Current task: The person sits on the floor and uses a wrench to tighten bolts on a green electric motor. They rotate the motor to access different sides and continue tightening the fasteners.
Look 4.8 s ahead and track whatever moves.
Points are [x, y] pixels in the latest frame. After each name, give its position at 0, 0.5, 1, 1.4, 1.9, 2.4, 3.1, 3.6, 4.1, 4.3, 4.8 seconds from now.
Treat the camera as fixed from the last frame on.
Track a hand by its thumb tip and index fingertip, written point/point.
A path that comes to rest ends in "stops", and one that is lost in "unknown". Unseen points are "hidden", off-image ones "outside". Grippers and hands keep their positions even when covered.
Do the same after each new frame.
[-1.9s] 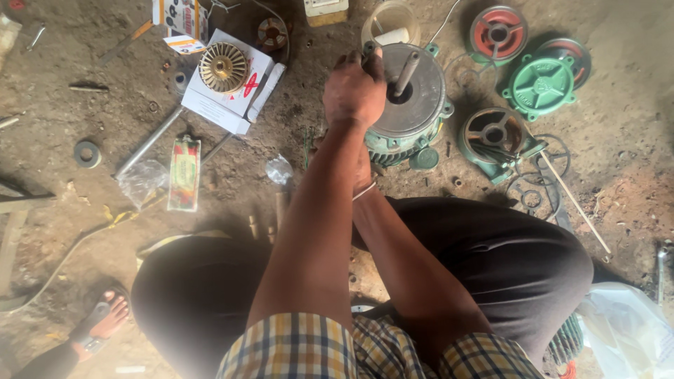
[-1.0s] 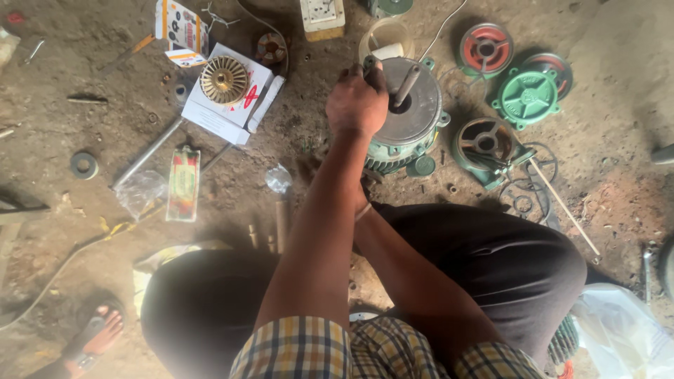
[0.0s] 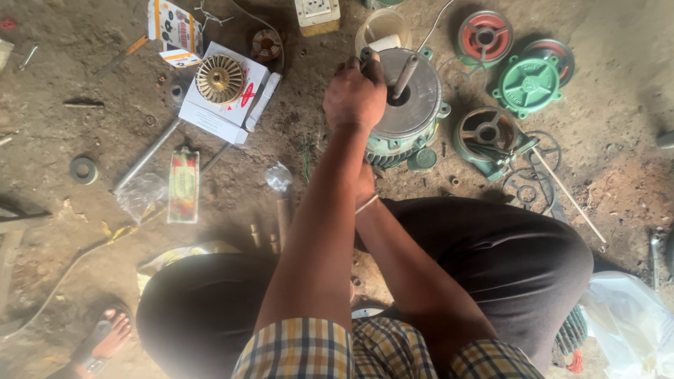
metal wrench: hidden hidden hidden [312, 124] [316, 141] [316, 143] hidden hidden hidden [319, 148] [321, 144]
right hand: [342, 146]/[331, 140] [342, 161]/[339, 155] [328, 155]/[314, 150] [332, 116]/[320, 102] [321, 117]/[313, 108] [336, 116]/[332, 125] [340, 136]/[333, 135] [352, 166]/[351, 164] [340, 156]/[324, 151] [332, 124]/[318, 115] [326, 111]/[323, 113]

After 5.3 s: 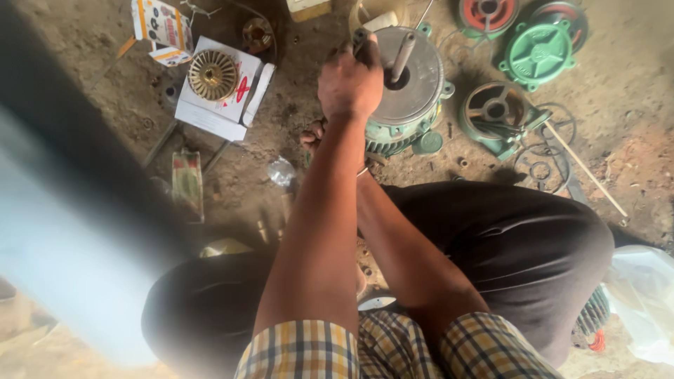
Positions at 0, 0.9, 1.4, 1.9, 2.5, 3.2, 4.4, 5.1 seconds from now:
right hand: [333, 105]/[334, 118] [341, 158]/[340, 153] [333, 146]/[323, 139] [329, 103]/[324, 103] [335, 104]/[337, 114] [349, 152]/[341, 145] [322, 99]/[310, 100] [339, 121]/[328, 123]

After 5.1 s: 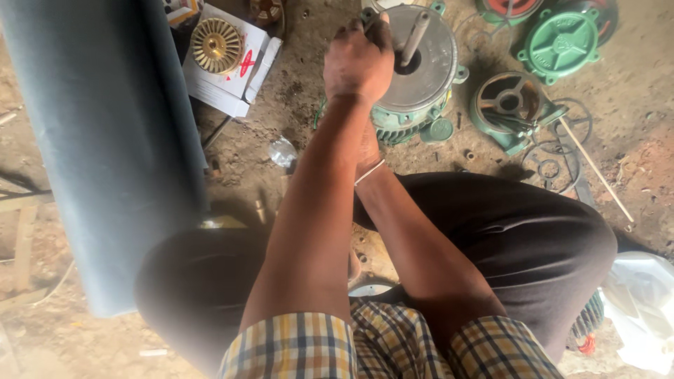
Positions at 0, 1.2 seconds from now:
right hand: [345, 102]/[333, 104] [350, 93]/[341, 91]

